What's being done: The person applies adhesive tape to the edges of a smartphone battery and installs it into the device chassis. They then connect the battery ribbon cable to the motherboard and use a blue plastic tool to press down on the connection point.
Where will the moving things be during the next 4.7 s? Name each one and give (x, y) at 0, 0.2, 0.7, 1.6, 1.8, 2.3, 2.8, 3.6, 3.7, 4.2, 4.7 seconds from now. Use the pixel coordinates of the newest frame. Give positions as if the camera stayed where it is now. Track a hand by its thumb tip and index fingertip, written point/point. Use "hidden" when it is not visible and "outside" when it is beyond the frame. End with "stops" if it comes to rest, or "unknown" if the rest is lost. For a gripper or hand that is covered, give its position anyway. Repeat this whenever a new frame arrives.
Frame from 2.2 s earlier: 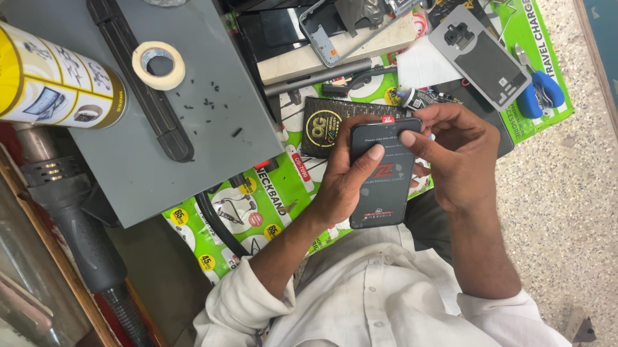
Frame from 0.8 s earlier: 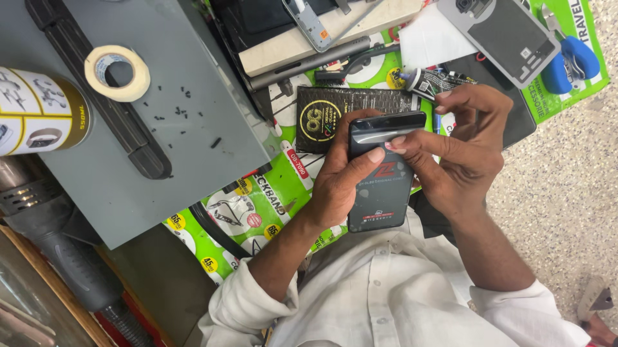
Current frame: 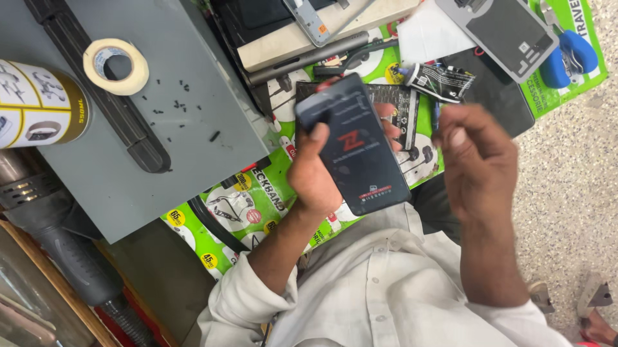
smartphone with open back: (353, 145) (341, 146) (338, 153) (342, 140) (342, 138) (343, 138) (350, 132) (339, 117) (336, 119) (344, 128) (368, 134)
small blue circuit board: hidden hidden hidden hidden hidden hidden hidden (392, 167) (390, 168) (397, 172) (410, 181)
left hand: (319, 128)/(358, 92) (282, 132)/(344, 106) (258, 151)/(315, 99) (346, 158)/(345, 97) (354, 163)/(342, 88) (350, 156)/(333, 84) (343, 146)/(334, 81) (373, 148)/(320, 78) (366, 149)/(334, 81) (371, 146)/(356, 86) (394, 158)/(402, 106)
right hand: (449, 133)/(441, 117) (430, 181)/(409, 173) (415, 203)/(409, 190) (403, 185)/(406, 174) (407, 175)/(405, 165) (380, 197)/(379, 193) (404, 165)/(410, 160) (396, 174)/(399, 155) (396, 173)/(400, 152) (385, 179)/(394, 136) (391, 180)/(416, 135)

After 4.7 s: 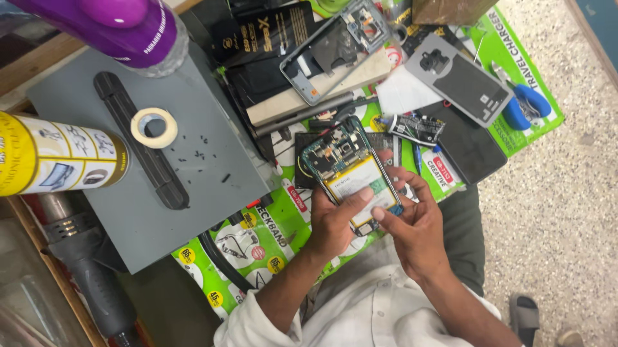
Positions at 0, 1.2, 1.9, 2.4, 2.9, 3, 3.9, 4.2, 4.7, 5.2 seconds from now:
smartphone with open back: (351, 175) (370, 168) (377, 177) (379, 181) (381, 184) (379, 182) (439, 183) (397, 211) (350, 212) (345, 196)
flat black and gold box: (372, 152) (372, 152) (372, 152) (372, 152) (372, 152) (372, 152) (354, 192) (373, 218) (356, 193) (356, 193)
small blue circuit board: (391, 212) hidden hidden hidden hidden hidden hidden hidden (386, 191) (380, 178)
left hand: (370, 192)/(372, 151) (355, 168)/(346, 132) (359, 174)/(358, 149) (362, 181)/(360, 154) (360, 179)/(359, 156) (357, 177)/(355, 154) (361, 229)/(346, 158) (367, 270)/(332, 190) (331, 247)/(304, 196) (359, 233)/(353, 189)
right hand: (378, 213)/(396, 174) (383, 177)/(381, 164) (390, 181)/(386, 169) (392, 183)/(385, 170) (396, 188)/(390, 173) (395, 185)/(393, 173) (450, 206)/(450, 187) (412, 233)/(394, 219) (365, 242)/(357, 226) (400, 185)/(396, 179)

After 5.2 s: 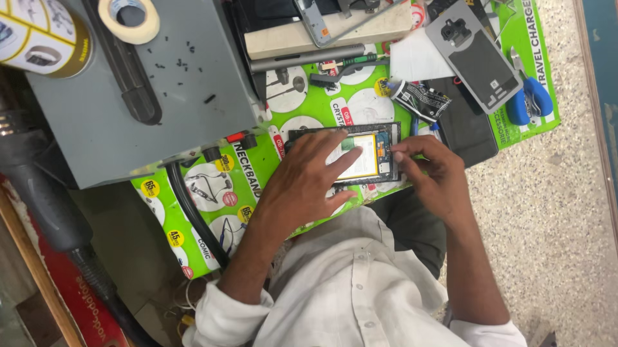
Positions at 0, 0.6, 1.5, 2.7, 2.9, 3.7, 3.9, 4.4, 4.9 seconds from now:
smartphone with open back: (342, 157) (348, 163) (340, 161) (351, 163) stops
left hand: (349, 198)/(355, 150) (336, 204)/(361, 139) (330, 195)/(343, 112) (353, 196)/(370, 116) (354, 196)/(369, 116) (359, 192)/(393, 137) (358, 192)/(394, 139) (357, 191)/(395, 142) (356, 191)/(389, 132)
right hand: (400, 159)/(397, 152) (391, 162)/(389, 152) (402, 144)/(400, 136) (399, 161)/(393, 155) (396, 167)/(393, 155) (393, 183)/(391, 174) (405, 178)/(410, 172) (381, 184)/(388, 177) (418, 158)/(422, 150)

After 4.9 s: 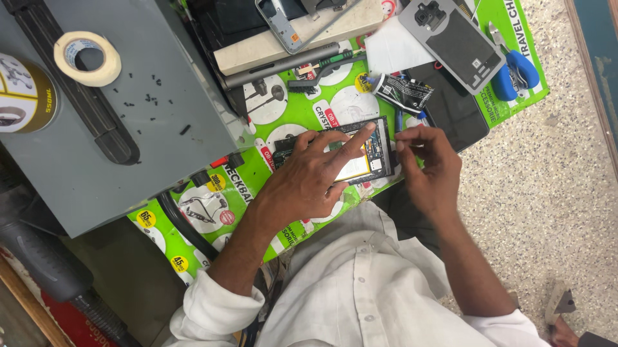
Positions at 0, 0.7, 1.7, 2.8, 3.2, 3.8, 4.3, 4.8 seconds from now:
small blue circuit board: (374, 143) (374, 143) (375, 143) (374, 144) (374, 144) (374, 144) (372, 146) (378, 119)
right hand: (401, 145)/(404, 137) (395, 136)/(381, 129) (386, 130)/(379, 125) (378, 140)/(376, 140) (388, 133)/(379, 128) (384, 128)/(379, 127) (380, 144)/(377, 126) (380, 134)/(378, 111)

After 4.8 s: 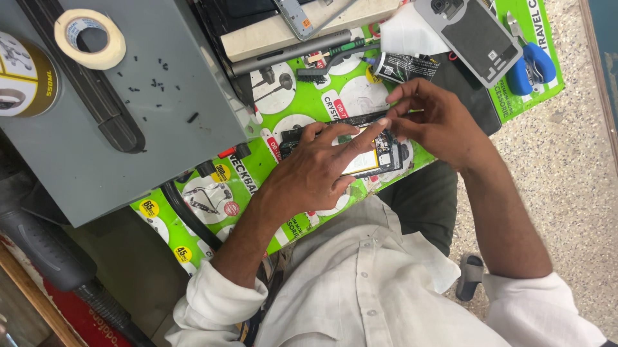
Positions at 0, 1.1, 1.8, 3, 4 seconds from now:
smartphone with open back: (344, 154) (347, 156) (329, 160) (345, 146) (350, 142)
small blue circuit board: (389, 113) hidden hidden (333, 103) (333, 103)
small black strip piece: (192, 118) (192, 118) (204, 93) (355, 121) (416, 108)
left hand: (353, 180)/(381, 120) (349, 160)/(362, 108) (321, 133)/(326, 122) (341, 130)/(318, 103) (367, 153)/(362, 117)
right hand: (390, 128)/(388, 104) (412, 131)/(394, 115) (175, 112)/(149, 95) (365, 124)/(412, 116) (422, 111)/(473, 107)

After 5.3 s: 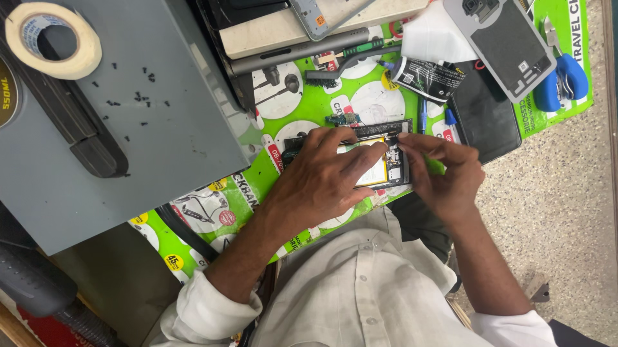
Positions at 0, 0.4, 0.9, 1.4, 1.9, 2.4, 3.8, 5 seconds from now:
small black strip piece: (393, 138) (391, 140) hidden hidden hidden (392, 141) (390, 179) (400, 139)
left hand: (366, 194)/(384, 145) (368, 195)/(386, 147) (367, 194)/(385, 146) (368, 195)/(387, 146) (366, 196)/(388, 146) (365, 195)/(386, 146) (385, 193)/(370, 177) (366, 175)/(375, 148)
right hand: (406, 145)/(425, 147) (405, 150)/(409, 141) (423, 146)/(447, 149) (409, 151)/(412, 142) (412, 143)/(445, 140) (396, 152)/(414, 145) (399, 178)/(396, 169) (410, 138)/(409, 129)

